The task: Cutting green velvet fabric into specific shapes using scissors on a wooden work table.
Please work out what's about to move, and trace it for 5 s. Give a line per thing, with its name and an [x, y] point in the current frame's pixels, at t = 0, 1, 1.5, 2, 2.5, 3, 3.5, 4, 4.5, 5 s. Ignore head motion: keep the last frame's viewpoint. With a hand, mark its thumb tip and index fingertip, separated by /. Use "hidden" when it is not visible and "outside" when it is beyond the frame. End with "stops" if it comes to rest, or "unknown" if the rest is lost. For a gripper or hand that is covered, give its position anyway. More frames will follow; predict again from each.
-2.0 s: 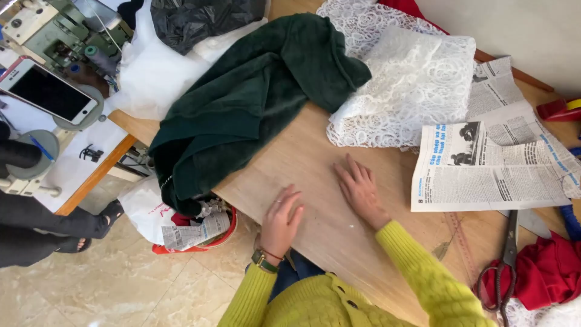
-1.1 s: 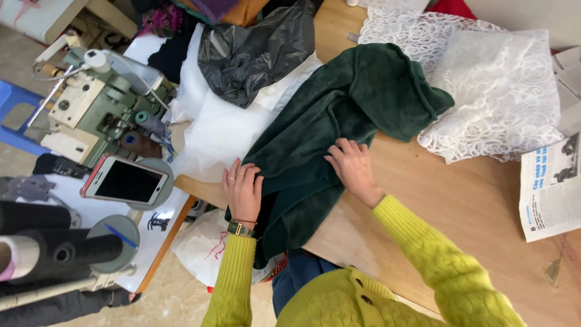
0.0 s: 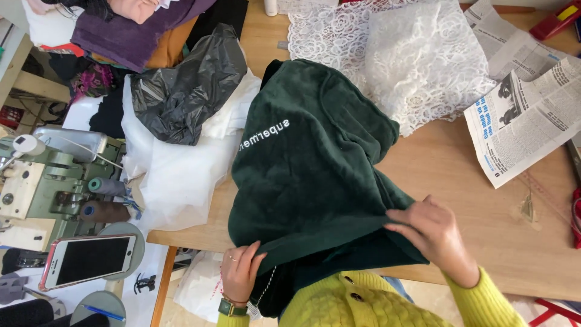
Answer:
dark green velvet hoodie: [313, 177] [284, 189] [255, 198] [290, 188] [328, 179] [339, 174] [335, 171] [326, 169] stops
large tailor's scissors: [576, 173] [576, 173] [576, 173] [576, 173] [576, 173] outside outside outside [468, 278] [461, 271]
left hand: [264, 254]/[258, 243] [152, 211]/[148, 191] unknown
right hand: [387, 228]/[389, 214] [370, 256]/[371, 248] [363, 285]/[360, 268] [384, 243]/[388, 241] [427, 222]/[436, 209] outside outside outside [472, 300]/[449, 281] [458, 282]/[435, 275]

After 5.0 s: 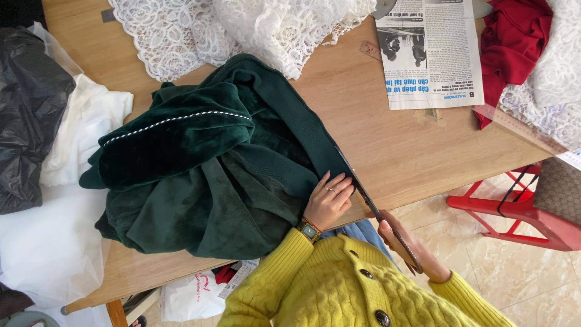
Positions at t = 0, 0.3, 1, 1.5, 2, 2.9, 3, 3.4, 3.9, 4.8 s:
large tailor's scissors: [378, 215] [376, 211] [371, 207] [367, 201] [371, 200] [361, 184] [361, 184] [344, 164] [350, 169] [343, 151]
left hand: [344, 191]/[353, 187] [344, 192]/[353, 187] [345, 193]/[354, 188] [347, 193]/[355, 187] [319, 141]/[321, 124] [319, 140]/[315, 118] [319, 140]/[313, 116] [316, 138]/[306, 113] [317, 138]/[307, 113] [316, 136]/[302, 111]
right hand: [381, 223]/[365, 218] [377, 217]/[370, 228] [367, 203]/[365, 220] [364, 199]/[369, 215] [365, 197]/[365, 217] [356, 188]/[366, 209] [357, 188]/[368, 209] [337, 163]/[339, 171] [347, 173]/[356, 192] [335, 150]/[344, 170]

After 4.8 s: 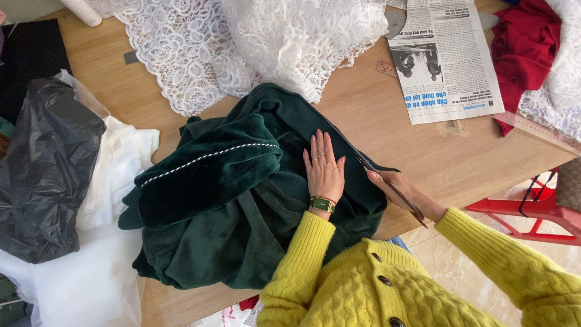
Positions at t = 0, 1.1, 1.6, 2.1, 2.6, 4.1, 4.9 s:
dark green velvet hoodie: [254, 189] [262, 205] [263, 202] [261, 201] [258, 197] [260, 204] [263, 216]
large tailor's scissors: [375, 172] [396, 229] [387, 209] [386, 202] [382, 196] [452, 145] [448, 144]
left hand: [342, 157]/[327, 134] [351, 177]/[348, 162] [346, 167]/[342, 144] [344, 164]/[342, 143] [331, 142]/[334, 123] [288, 126]/[279, 127] [358, 247]/[348, 238]
right hand: [364, 170]/[372, 188] [396, 232]/[404, 252] [383, 207]/[382, 221] [377, 201]/[385, 223] [382, 195]/[383, 218] [452, 167]/[466, 151] [338, 148]/[332, 137]

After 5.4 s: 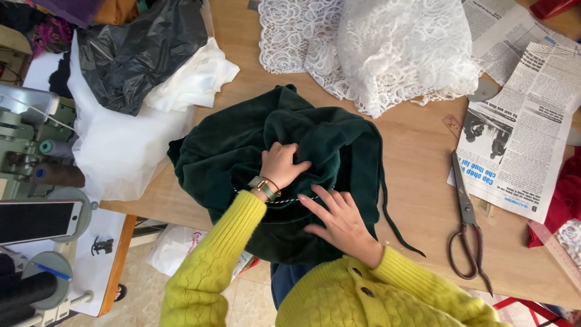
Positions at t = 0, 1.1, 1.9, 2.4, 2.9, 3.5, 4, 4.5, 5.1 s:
dark green velvet hoodie: [277, 173] [255, 179] [257, 195] [247, 202] [169, 274] [288, 197] [282, 182] [286, 185] [291, 186]
left hand: [310, 167]/[297, 155] [332, 216]/[330, 203] [201, 268]/[179, 267] [159, 322]/[141, 315] unknown
right hand: [307, 225]/[302, 194] [333, 179]/[322, 165] [296, 224]/[300, 199] [316, 207]/[309, 203] [351, 268]/[366, 268] [385, 208]/[396, 208] [382, 255]/[385, 226] [388, 248]/[389, 249] [399, 251]/[392, 252]

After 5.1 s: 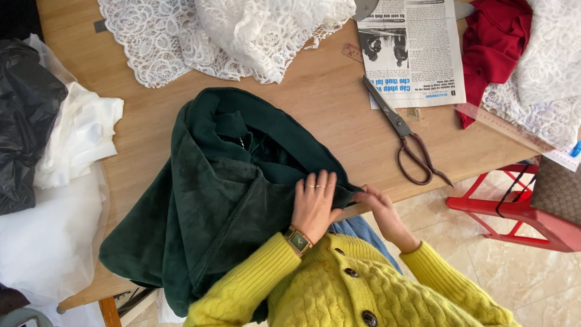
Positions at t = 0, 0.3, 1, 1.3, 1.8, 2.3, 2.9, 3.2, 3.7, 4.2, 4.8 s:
dark green velvet hoodie: [231, 186] [232, 193] [238, 199] stops
large tailor's scissors: [402, 129] [402, 129] [402, 129] [402, 129] [402, 129] [402, 129] [416, 126] [466, 133] [416, 246] [399, 247] [380, 226]
left hand: [338, 212]/[331, 174] [312, 210]/[305, 205] [342, 206]/[341, 198] [323, 189]/[322, 185] [364, 224]/[354, 182] [364, 236]/[351, 182] [353, 208]/[353, 187] [352, 209]/[353, 191] [350, 209]/[353, 201] [349, 209]/[358, 202] [356, 210]/[361, 202]
right hand: [356, 190]/[351, 194] [375, 179]/[378, 184] [348, 202]/[344, 180] [347, 203]/[346, 178] [362, 200]/[356, 181] [431, 176]/[433, 153] [440, 164]/[459, 141] [478, 172]/[497, 159] [430, 260]/[399, 241] [405, 262]/[389, 242] [383, 234]/[374, 217]

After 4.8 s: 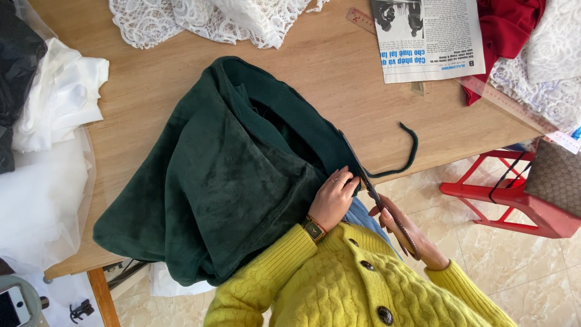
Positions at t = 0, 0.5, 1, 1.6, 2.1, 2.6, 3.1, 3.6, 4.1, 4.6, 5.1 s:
large tailor's scissors: [378, 202] [377, 200] [373, 198] [373, 198] [373, 195] [373, 194] [373, 186] [368, 175] [374, 173] [366, 172] [360, 163]
left hand: [353, 187]/[359, 179] [352, 189]/[361, 178] [353, 188]/[362, 178] [354, 189]/[363, 179] [354, 188]/[363, 180] [354, 189]/[363, 180] [353, 190]/[364, 181] [352, 193]/[365, 182] [353, 193]/[364, 183] [319, 142]/[315, 122] [321, 143]/[312, 119]
right hand: [381, 210]/[371, 194] [377, 206]/[368, 192] [379, 203]/[364, 198] [378, 202]/[363, 199] [378, 199]/[364, 203] [379, 195]/[369, 203] [378, 185]/[374, 204] [367, 179]/[363, 180] [371, 178]/[379, 187] [366, 173]/[372, 190] [360, 162]/[362, 175]

